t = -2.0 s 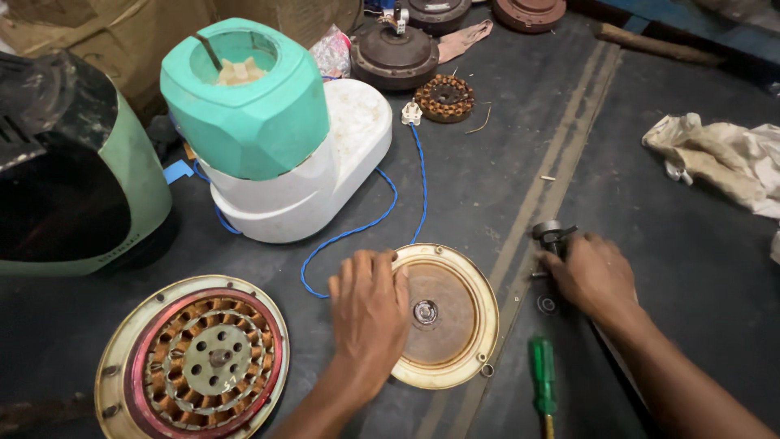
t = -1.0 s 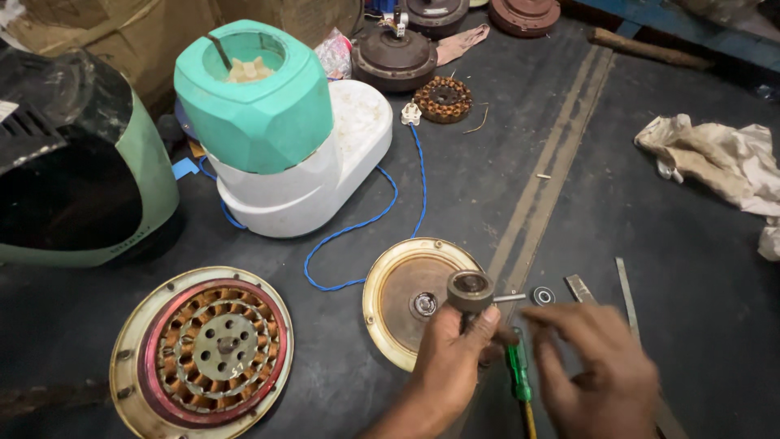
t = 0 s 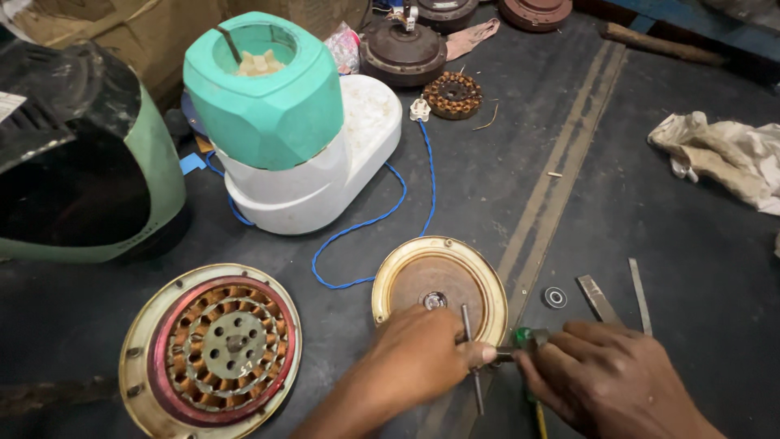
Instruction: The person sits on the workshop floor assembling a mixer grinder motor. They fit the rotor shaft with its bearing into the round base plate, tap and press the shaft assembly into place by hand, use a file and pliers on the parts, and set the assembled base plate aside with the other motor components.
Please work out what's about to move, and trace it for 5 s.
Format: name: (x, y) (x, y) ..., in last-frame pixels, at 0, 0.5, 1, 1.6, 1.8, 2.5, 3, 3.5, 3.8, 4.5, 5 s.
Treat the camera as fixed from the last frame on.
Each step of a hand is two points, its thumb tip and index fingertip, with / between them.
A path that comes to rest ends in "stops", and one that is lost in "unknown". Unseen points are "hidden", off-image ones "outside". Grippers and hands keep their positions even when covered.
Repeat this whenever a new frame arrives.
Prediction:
metal bearing puller with T-handle: (502, 355) (535, 371) (495, 331) (486, 357) (507, 367) (496, 351) (490, 333) (493, 347) (517, 373) (494, 367) (475, 327)
slim steel spanner: (551, 324) (555, 349) (502, 359) (514, 343) (518, 338) (500, 354) (489, 364) (508, 354) (522, 346) (499, 317) (482, 297)
worn brownish ball bearing: hidden hidden hidden hidden hidden hidden (521, 335) hidden hidden hidden (506, 330)
left hand: (489, 344)/(452, 351) (501, 295)/(489, 325) (453, 279)/(449, 302) (468, 300)/(454, 324) (486, 299)/(470, 325) (467, 302)/(453, 319) (453, 283)/(449, 312) (460, 294)/(448, 315) (485, 305)/(473, 332) (474, 304)/(459, 330) (442, 276)/(436, 302)
right hand: (534, 366)/(556, 371) (531, 306)/(586, 344) (490, 377)/(524, 392) (506, 387)/(517, 378) (525, 323)/(549, 328) (502, 385)/(523, 395) (505, 356)/(489, 393) (491, 367)/(520, 385) (520, 320)/(510, 325) (508, 343)/(536, 357) (510, 339)/(521, 291)

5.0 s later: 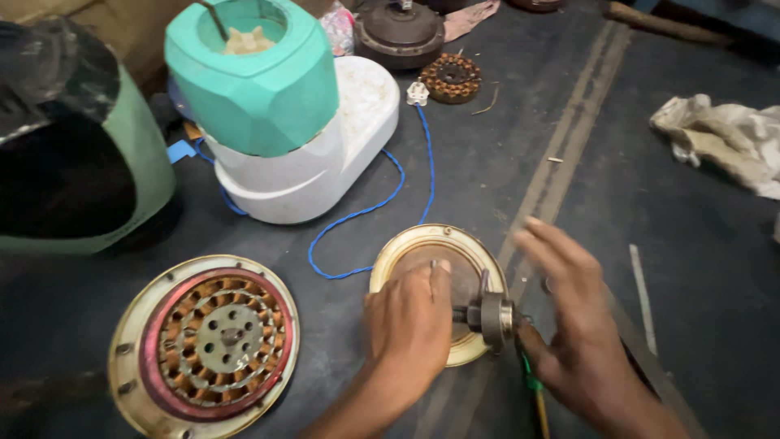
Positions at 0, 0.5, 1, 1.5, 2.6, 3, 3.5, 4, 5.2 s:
metal bearing puller with T-handle: (475, 316) (491, 319) (487, 340) (468, 300) (458, 268) (464, 282) (473, 299) (491, 311) hidden
slim steel spanner: (483, 285) (492, 343) (485, 338) (478, 331) (467, 300) (474, 319) (482, 341) hidden hidden
worn brownish ball bearing: (507, 318) (521, 321) (508, 306) (497, 293) (484, 260) (492, 275) (503, 295) (527, 311) hidden
left hand: (442, 265)/(436, 291) (455, 272)/(448, 295) (472, 296)/(460, 303) (436, 266)/(436, 297) (427, 239)/(426, 270) (454, 295)/(447, 304) (441, 265)/(436, 298) (466, 269)/(450, 289) (447, 295)/(440, 315)
right hand: (511, 327)/(522, 279) (495, 356)/(485, 383) (507, 349)/(533, 335) (496, 333)/(491, 390) (483, 298)/(468, 329) (475, 307)/(503, 314) (487, 326)/(468, 341) (509, 327)/(501, 338) (469, 334)/(493, 336)

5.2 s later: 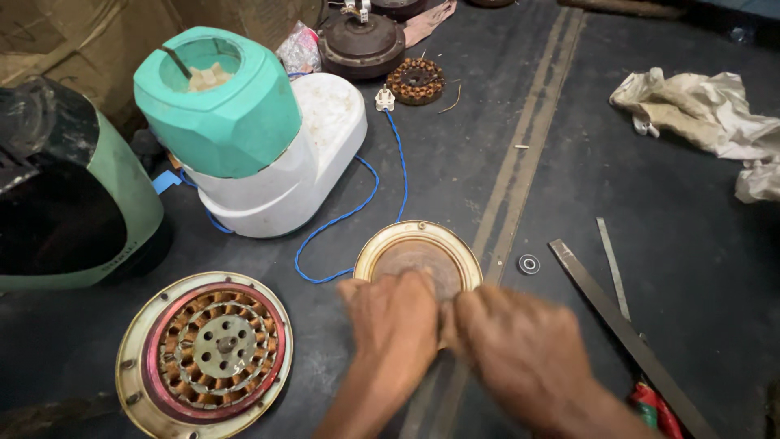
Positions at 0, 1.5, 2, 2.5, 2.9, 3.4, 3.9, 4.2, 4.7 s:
metal bearing puller with T-handle: hidden (458, 283) (482, 333) (462, 293) (499, 341) (464, 269) (475, 272) (454, 260) (429, 271)
slim steel spanner: hidden (467, 307) (464, 312) (462, 318) (489, 312) (491, 309) (493, 305) (490, 290) (468, 304)
worn brownish ball bearing: hidden (490, 273) (493, 276) (496, 279) (542, 345) (475, 232) (466, 240) (428, 235) (404, 248)
left hand: (428, 285)/(425, 305) (424, 249)/(425, 276) (457, 294)/(455, 310) (430, 263)/(432, 293) (469, 297)/(463, 314) (439, 279)/(458, 280) (468, 291)/(469, 284) (457, 268)/(451, 276) (448, 255)/(445, 258)
right hand: (451, 319)/(473, 318) (470, 317)/(463, 338) (475, 283)/(496, 289) (463, 334)/(469, 349) (479, 282)/(494, 277) (472, 326)/(483, 289) (473, 313)/(489, 302) (477, 306)/(480, 298) (466, 319)/(478, 315)

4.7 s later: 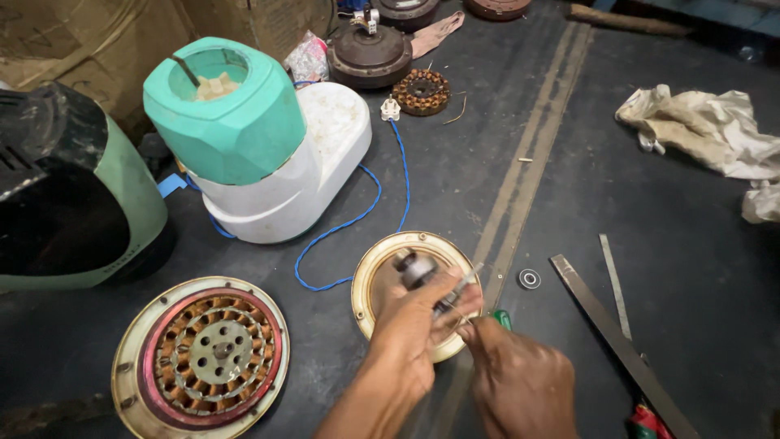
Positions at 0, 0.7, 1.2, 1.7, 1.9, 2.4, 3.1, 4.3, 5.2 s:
metal bearing puller with T-handle: (429, 283) (425, 277) (525, 356) (534, 375) (523, 359) (555, 343) (541, 342) (539, 356) (537, 333)
slim steel spanner: (464, 321) (514, 309) (550, 300) stops
worn brownish ball bearing: (405, 259) (419, 247) (485, 302) (554, 360) (547, 352) (582, 344) (572, 345) (557, 350) hidden
left hand: (448, 268)/(445, 270) (452, 290)/(447, 288) (514, 391)/(502, 348) (534, 413)/(522, 382) (525, 383)/(515, 351) (549, 368)/(555, 318) (524, 356)/(542, 315) (565, 388)/(537, 343) (522, 291)/(524, 317)
right hand: (465, 333)/(477, 328) (581, 343)/(614, 314) (550, 359)/(538, 333) (556, 377)/(552, 350) (531, 365)/(529, 334) (577, 371)/(573, 336) (562, 364)/(561, 324) (572, 344)/(560, 344) (557, 335)/(549, 320)

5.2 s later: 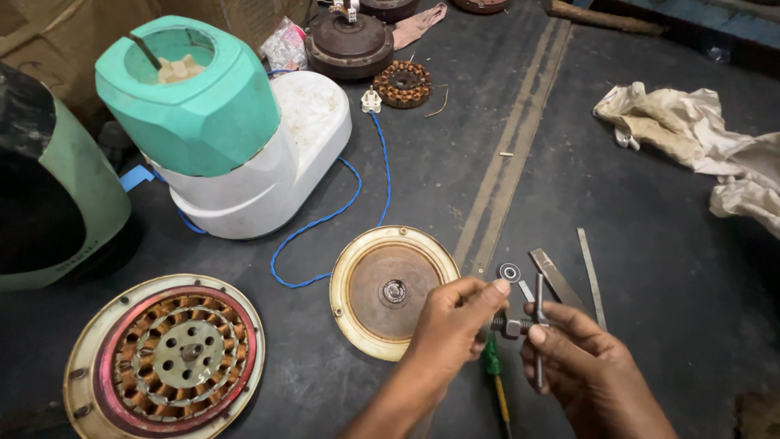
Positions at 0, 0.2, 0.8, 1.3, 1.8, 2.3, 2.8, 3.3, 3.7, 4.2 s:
metal bearing puller with T-handle: (517, 327) (498, 328) (541, 316) (558, 309) (560, 315) (556, 317) (568, 314) (567, 318) (554, 315) (547, 315)
worn brownish ball bearing: hidden hidden hidden (515, 296) (520, 303) (519, 308) (528, 307) (538, 310) (511, 308) (501, 309)
left hand: (502, 286)/(504, 312) (487, 280)/(489, 315) (504, 293)/(500, 306) (507, 301)/(499, 287) (516, 319)/(513, 279) (507, 316)/(507, 297) (499, 293)/(506, 295) (521, 304)/(523, 292) (525, 334)/(526, 291) (519, 334)/(520, 294)
right hand: (536, 328)/(528, 313) (524, 339)/(510, 327) (578, 304)/(567, 316) (594, 300)/(580, 309) (595, 301)/(578, 304) (587, 302)/(573, 309) (601, 304)/(583, 306) (597, 302)/(572, 303) (587, 305)/(578, 308) (581, 304)/(567, 310)

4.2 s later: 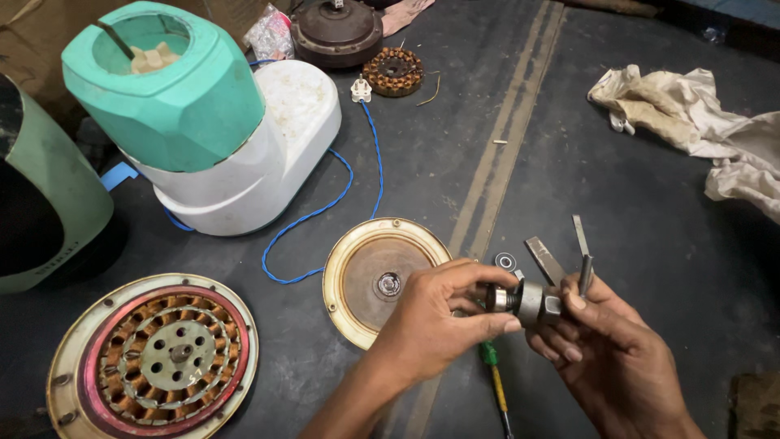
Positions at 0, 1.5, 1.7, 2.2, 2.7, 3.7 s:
metal bearing puller with T-handle: (544, 304) (504, 308) (500, 310) (532, 304) (540, 304) (603, 290)
left hand: (515, 324)/(516, 284) (462, 269)/(459, 275) (458, 269)/(456, 276) (492, 307)/(506, 275) (500, 303)/(520, 286) outside/(341, 436)
right hand: (577, 292)/(563, 298) (525, 334)/(528, 325) (545, 326)/(524, 311) (563, 338)/(562, 292) (569, 322)/(555, 276) (552, 313)/(535, 273)

